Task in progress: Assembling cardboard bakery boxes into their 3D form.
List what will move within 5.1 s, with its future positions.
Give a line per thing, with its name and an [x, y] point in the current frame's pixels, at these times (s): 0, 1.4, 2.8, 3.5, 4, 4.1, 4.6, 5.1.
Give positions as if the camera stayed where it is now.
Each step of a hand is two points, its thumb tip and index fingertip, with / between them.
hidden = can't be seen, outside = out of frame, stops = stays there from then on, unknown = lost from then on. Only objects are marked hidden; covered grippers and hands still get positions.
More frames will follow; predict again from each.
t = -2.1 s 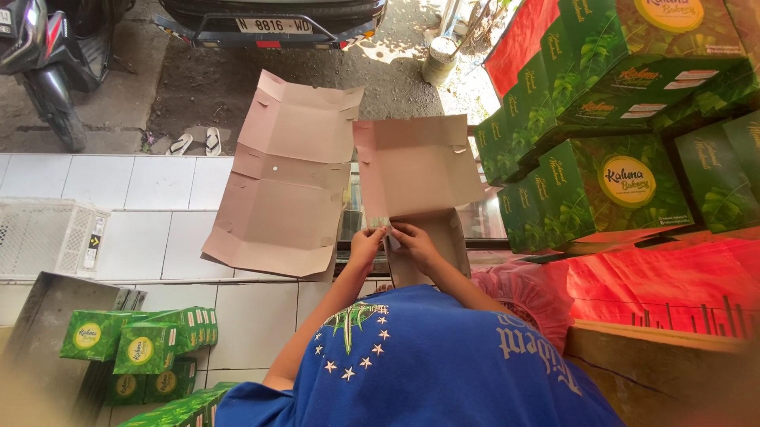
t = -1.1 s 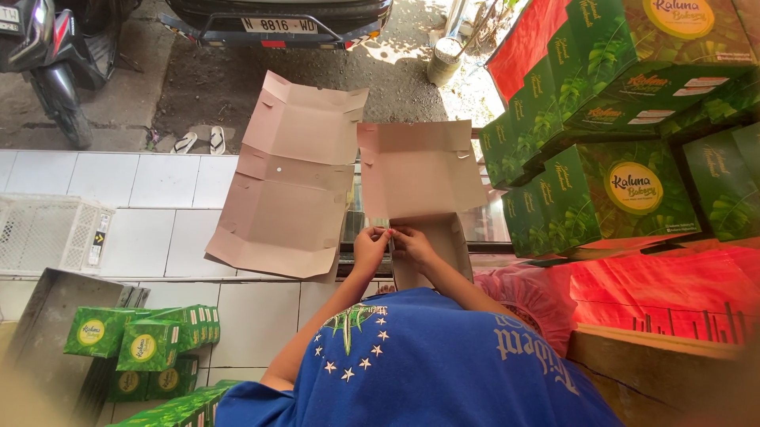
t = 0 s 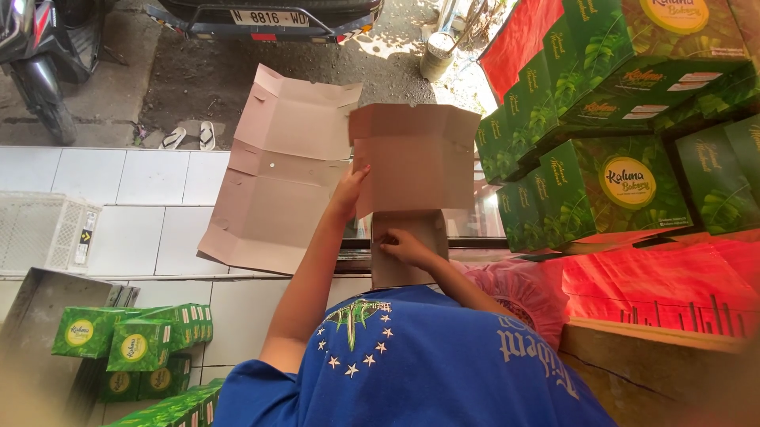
green Kaluna Bakery cardboard box: [412, 196] [417, 218] [418, 209] [420, 208] [419, 208] [418, 207] [417, 208] [410, 206]
left hand: [368, 167]/[372, 158] [387, 219]/[392, 203] [384, 203]/[383, 193] [386, 204]/[387, 194] [381, 204]/[381, 198] [381, 204]/[380, 200] [384, 210]/[381, 207] [393, 215]/[357, 167]
right hand: [382, 246]/[378, 240] [408, 205]/[402, 203] [409, 205]/[407, 197] [399, 210]/[397, 200] [396, 212]/[394, 201] [396, 210]/[395, 198] [395, 205]/[394, 192] [383, 212]/[382, 192]

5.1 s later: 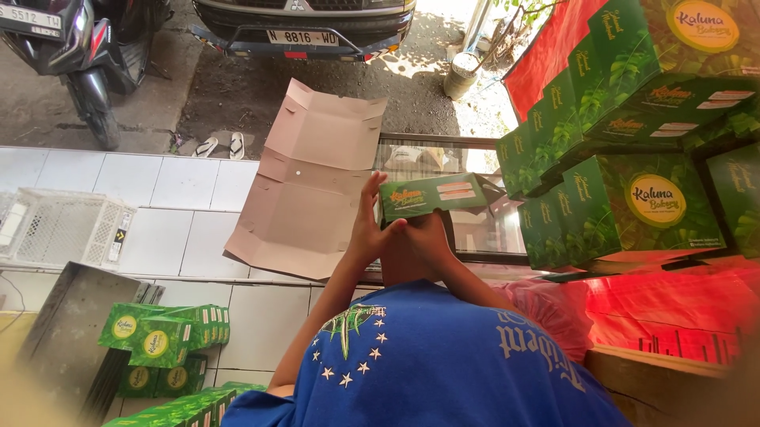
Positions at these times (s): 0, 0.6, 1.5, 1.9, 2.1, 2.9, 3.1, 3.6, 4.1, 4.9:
green Kaluna Bakery cardboard box: [425, 213] [410, 215] [411, 216] [390, 224] [385, 221] [393, 217] [392, 218] [387, 223] stops
left hand: [408, 221]/[375, 173] [389, 211]/[365, 174] [363, 197]/[335, 178] [432, 230]/[415, 199] [424, 227]/[417, 205] [421, 222]/[420, 215] [426, 226]/[423, 218] [430, 229]/[426, 215] [434, 230]/[430, 219] [428, 225]/[426, 214]
right hand: [399, 218]/[398, 199] [425, 206]/[420, 202] [465, 196]/[470, 193] [435, 214]/[443, 205] [431, 223]/[434, 210] [443, 212]/[445, 209] [437, 216]/[441, 215] [435, 219]/[439, 219] [432, 224]/[435, 221] [430, 224]/[436, 220]

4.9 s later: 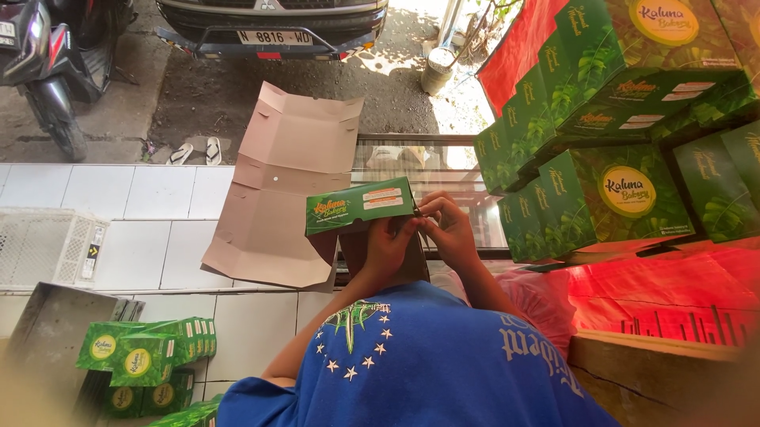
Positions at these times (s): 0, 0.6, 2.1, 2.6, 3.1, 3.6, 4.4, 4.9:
green Kaluna Bakery cardboard box: [369, 221] [367, 220] [381, 218] [393, 217] [404, 222] [407, 233] [414, 241] [414, 220]
left hand: [414, 221]/[413, 211] [409, 219]/[408, 207] [407, 220]/[413, 213] [344, 202]/[352, 224] [371, 220]/[370, 204] [365, 227]/[369, 206] [372, 235]/[374, 209] [366, 213]/[368, 195]
right hand: [417, 221]/[422, 216] [415, 223]/[420, 218] [418, 236]/[428, 223] [431, 224]/[444, 219] [433, 218]/[437, 207] [440, 222]/[440, 213] [433, 235]/[443, 214] [454, 218]/[452, 201]

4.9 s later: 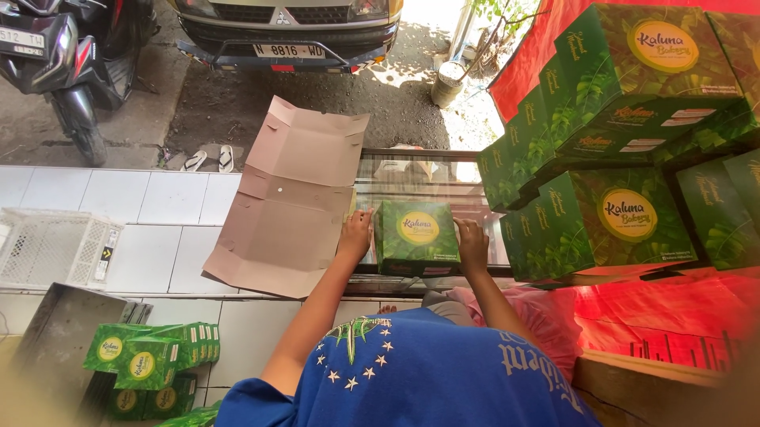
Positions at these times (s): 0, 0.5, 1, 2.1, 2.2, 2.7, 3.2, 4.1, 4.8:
green Kaluna Bakery cardboard box: [417, 235] [416, 235] [411, 235] [409, 224] [409, 222] [424, 211] [501, 212] [655, 201] [655, 201]
left hand: [370, 227]/[372, 209] [381, 218]/[373, 219] [391, 233]/[373, 221] [378, 229]/[375, 214] [377, 227]/[374, 212] [388, 221]/[381, 203] [436, 247]/[431, 206] [565, 266]/[558, 199] [424, 236]/[415, 208]
right hand: [457, 234]/[455, 217] [451, 221]/[449, 215] [440, 229]/[443, 220] [451, 227]/[442, 243] [453, 226]/[444, 235] [460, 230]/[469, 208] [564, 248]/[577, 211] [695, 254]/[690, 248] [604, 236]/[619, 235]

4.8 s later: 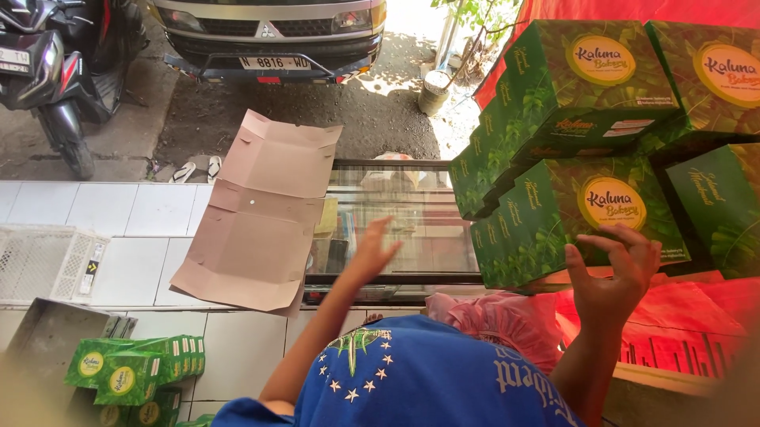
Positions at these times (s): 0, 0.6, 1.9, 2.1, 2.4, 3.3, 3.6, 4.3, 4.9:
flat cardboard box blank: [262, 209] [268, 206] [278, 211] [280, 208] [279, 208] [291, 212] [296, 210] [282, 205] [217, 213]
flat cardboard box blank: hidden hidden hidden hidden hidden hidden hidden [319, 253] [308, 264]
left hand: [400, 244]/[392, 216] [318, 253]/[297, 240] [297, 239]/[305, 254] [295, 239]/[305, 249] [296, 240]/[299, 246] [347, 266]/[329, 252] [330, 259]/[328, 254] [277, 240]/[281, 244] [201, 234]/[216, 228]
right hand: [569, 248]/[583, 247] [452, 248]/[444, 238] [414, 264]/[407, 249] [414, 264]/[407, 249] [414, 263]/[407, 249] [341, 268]/[333, 243] [348, 267]/[344, 242] [349, 277]/[342, 258] [354, 277]/[344, 256]

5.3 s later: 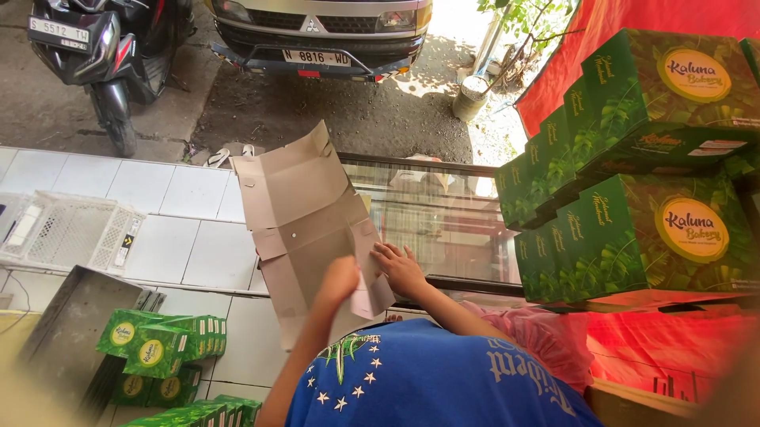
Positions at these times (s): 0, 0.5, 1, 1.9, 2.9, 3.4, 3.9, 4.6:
flat cardboard box blank: [309, 231] [312, 234] [290, 220] [315, 236] [310, 232] [312, 233] [319, 222] [335, 193]
flat cardboard box blank: [342, 257] [350, 257] [358, 257] hidden [383, 284] [367, 294] [360, 278] [356, 259]
left hand: [355, 267]/[354, 268] [348, 252]/[353, 252] [290, 231]/[301, 226] [356, 251]/[366, 249] [397, 307]/[385, 294] [350, 258]/[337, 244] [349, 240]/[336, 226] [350, 222]/[335, 206]
right hand: [380, 273]/[372, 251] [386, 271]/[372, 252] [380, 270]/[374, 250] [377, 272]/[371, 249] [365, 226]/[358, 220] [357, 210]/[348, 205] [405, 172]/[391, 162] [414, 169]/[404, 158]

